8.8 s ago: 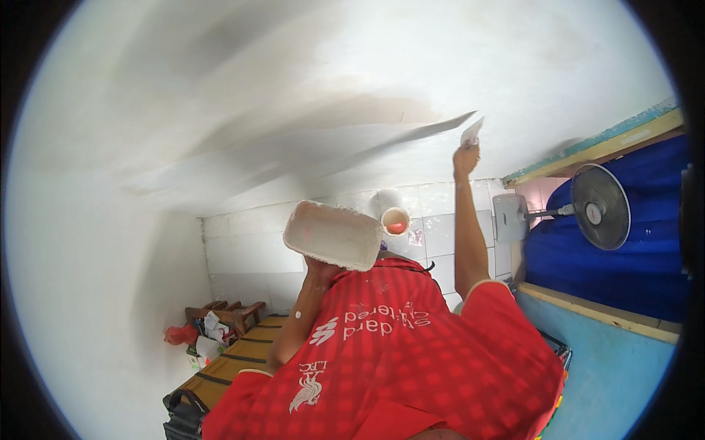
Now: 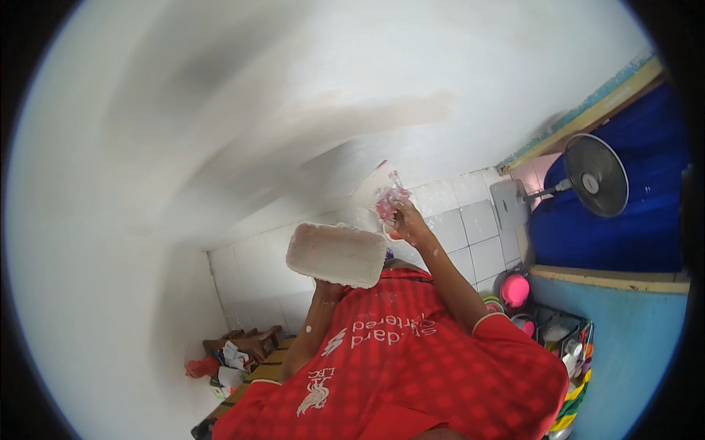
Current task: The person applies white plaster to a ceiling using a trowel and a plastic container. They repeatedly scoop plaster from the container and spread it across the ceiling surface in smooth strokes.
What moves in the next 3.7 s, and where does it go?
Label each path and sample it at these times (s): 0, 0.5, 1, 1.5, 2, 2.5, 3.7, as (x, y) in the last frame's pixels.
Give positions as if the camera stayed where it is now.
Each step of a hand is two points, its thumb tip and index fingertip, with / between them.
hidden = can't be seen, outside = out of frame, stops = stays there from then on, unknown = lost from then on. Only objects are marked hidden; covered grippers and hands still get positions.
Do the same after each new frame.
rectangular plastic plaster container: hidden (327, 224) (432, 207) (498, 201) (500, 198) (498, 191) (389, 231)
pink plaster scraper: (384, 192) (412, 170) (468, 157) (498, 101) (529, 180) (512, 205) (412, 212)
right hand: (392, 202)/(386, 194) (418, 178)/(415, 175) (470, 160)/(466, 157) (497, 99)/(493, 97) (542, 185)/(535, 177) (521, 204)/(515, 196) (420, 210)/(415, 211)

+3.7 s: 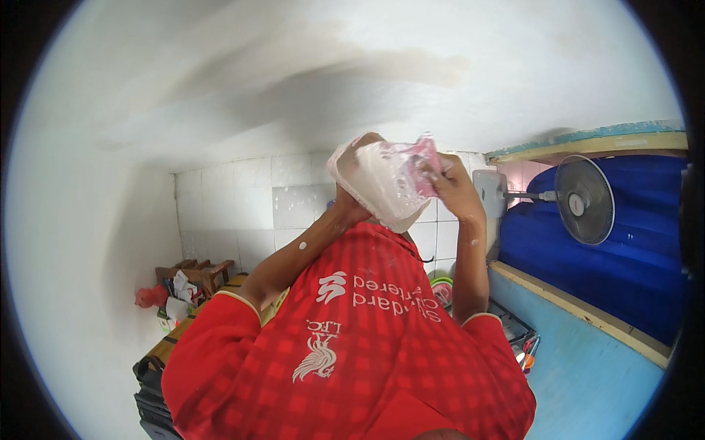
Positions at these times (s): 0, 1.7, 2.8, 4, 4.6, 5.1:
rectangular plastic plaster container: (372, 185) (500, 142) (549, 189) (488, 203) (450, 215) (413, 218)
pink plaster scraper: (408, 168) (564, 114) (550, 115) (493, 88) (505, 118) (586, 99)
left hand: (360, 164)/(387, 155) (492, 128)/(498, 122) (543, 180)/(548, 172) (469, 188)/(490, 176) (426, 200)/(452, 184) (389, 204)/(417, 185)
right hand: (419, 168)/(412, 168) (561, 117)/(559, 116) (553, 118)/(551, 116) (490, 100)/(493, 93) (508, 124)/(505, 119) (581, 113)/(580, 103)

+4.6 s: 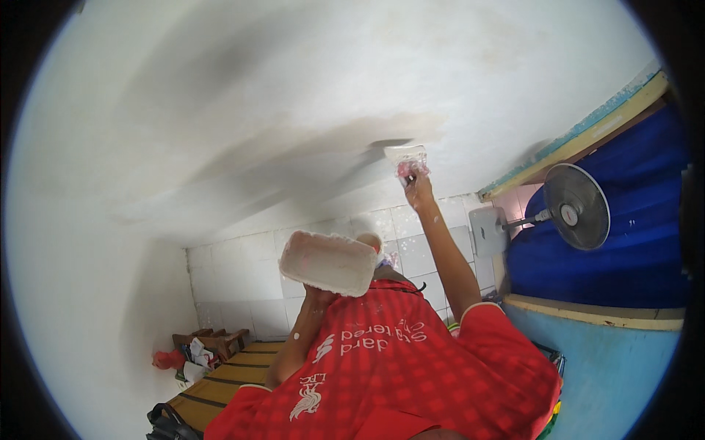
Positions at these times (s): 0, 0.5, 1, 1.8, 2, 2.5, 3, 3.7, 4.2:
rectangular plastic plaster container: (327, 263) (297, 267) (289, 272) (381, 221) (453, 194) (519, 168) (521, 174) (500, 187) (496, 190)
pink plaster scraper: (408, 162) (472, 109) (387, 138) (441, 167) (482, 155) (501, 127) (554, 133) (526, 146) (511, 183)
left hand: (303, 253)/(325, 239) (276, 259)/(295, 244) (268, 272)/(288, 257) (357, 204)/(387, 202) (443, 179)/(462, 181) (510, 157)/(521, 159) (510, 165)/(517, 159) (502, 184)/(498, 179) (503, 189)/(497, 184)
right hand: (411, 167)/(408, 163) (470, 127)/(468, 116) (377, 149)/(395, 139) (448, 173)/(444, 169) (485, 158)/(483, 155) (504, 128)/(503, 126) (551, 137)/(549, 135) (531, 149)/(526, 151) (517, 186)/(514, 181)

